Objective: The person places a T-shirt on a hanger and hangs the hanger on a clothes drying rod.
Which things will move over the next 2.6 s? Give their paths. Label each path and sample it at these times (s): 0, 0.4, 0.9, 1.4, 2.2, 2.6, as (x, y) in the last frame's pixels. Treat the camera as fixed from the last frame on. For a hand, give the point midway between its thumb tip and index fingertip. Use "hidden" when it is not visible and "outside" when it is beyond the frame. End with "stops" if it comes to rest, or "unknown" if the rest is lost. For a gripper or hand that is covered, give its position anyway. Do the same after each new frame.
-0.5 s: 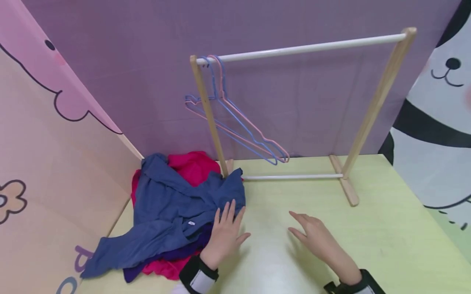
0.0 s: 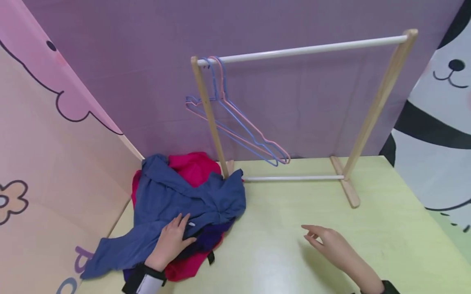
blue T-shirt: (177, 206) (177, 208) (177, 205) (193, 196) (196, 175) (201, 162)
left hand: (195, 227) (180, 231) (177, 224) (177, 197) (184, 149) (189, 120)
right hand: (304, 231) (309, 236) (310, 236) (312, 235) (315, 231) (313, 230)

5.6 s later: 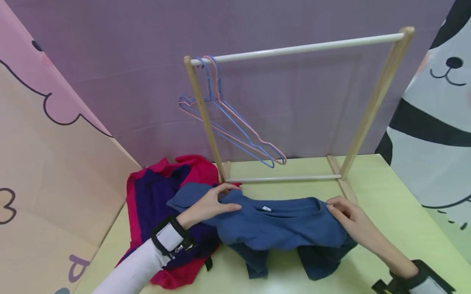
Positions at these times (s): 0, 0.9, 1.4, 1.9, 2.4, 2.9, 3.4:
blue T-shirt: (276, 227) (272, 227) (266, 233) (263, 236) stops
blue wire hanger: (234, 110) (234, 110) (234, 110) (234, 110) (235, 110) (236, 101) (270, 94)
left hand: (242, 198) (238, 194) (241, 196) (240, 200) (238, 203) (236, 203) (233, 201)
right hand: (328, 206) (318, 197) (297, 161) (263, 139) (259, 135) (266, 121) (305, 114)

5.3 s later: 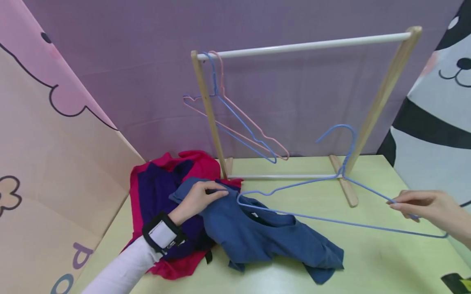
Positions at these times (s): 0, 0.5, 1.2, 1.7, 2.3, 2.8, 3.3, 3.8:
blue T-shirt: (261, 235) (262, 236) (263, 237) (263, 237) (260, 229) (260, 225) stops
blue wire hanger: (341, 194) (341, 194) (317, 196) (295, 193) (284, 185) (263, 184) (253, 186) (250, 180)
left hand: (229, 193) (228, 197) (233, 203) (236, 200) (239, 184) (249, 181) (251, 183) (246, 177)
right hand: (391, 205) (391, 205) (365, 206) (343, 202) (333, 195) (310, 195) (296, 199) (294, 186)

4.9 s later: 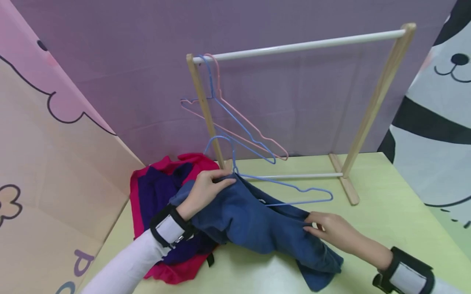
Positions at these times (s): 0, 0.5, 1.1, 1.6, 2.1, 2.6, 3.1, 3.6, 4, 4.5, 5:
blue T-shirt: (258, 224) (267, 224) (265, 230) (265, 230) (265, 230) (268, 232) (270, 234) (273, 237) (278, 238) (294, 217) (309, 195)
blue wire hanger: (240, 179) (231, 184) (242, 192) (247, 191) (257, 194) (266, 198) (284, 194) (294, 202) (306, 200) (322, 178) (335, 146)
left hand: (235, 177) (228, 187) (238, 194) (244, 194) (252, 197) (257, 200) (251, 200) (254, 203) (248, 198) (235, 199) (228, 204)
right hand: (305, 228) (328, 215) (312, 208) (307, 209) (300, 209) (299, 210) (322, 212) (338, 224) (348, 226) (361, 209) (374, 181)

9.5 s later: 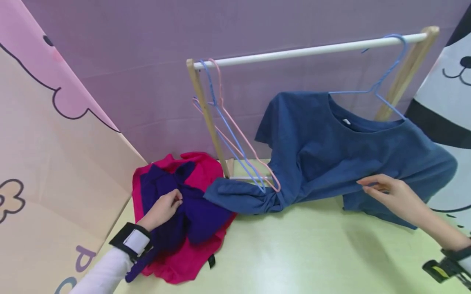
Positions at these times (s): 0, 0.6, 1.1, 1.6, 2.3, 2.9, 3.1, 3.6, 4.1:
dark purple T-shirt: (183, 211) (183, 178) (209, 179) (246, 217) (246, 231) (249, 232) (241, 218) (249, 224) (252, 225)
left hand: (183, 200) (167, 153) (191, 143) (238, 184) (255, 206) (258, 220) (262, 246) (257, 259) (244, 231)
right hand: (363, 185) (364, 189) (363, 191) (343, 204) (288, 232) (284, 216) (288, 207) (299, 204) (322, 203)

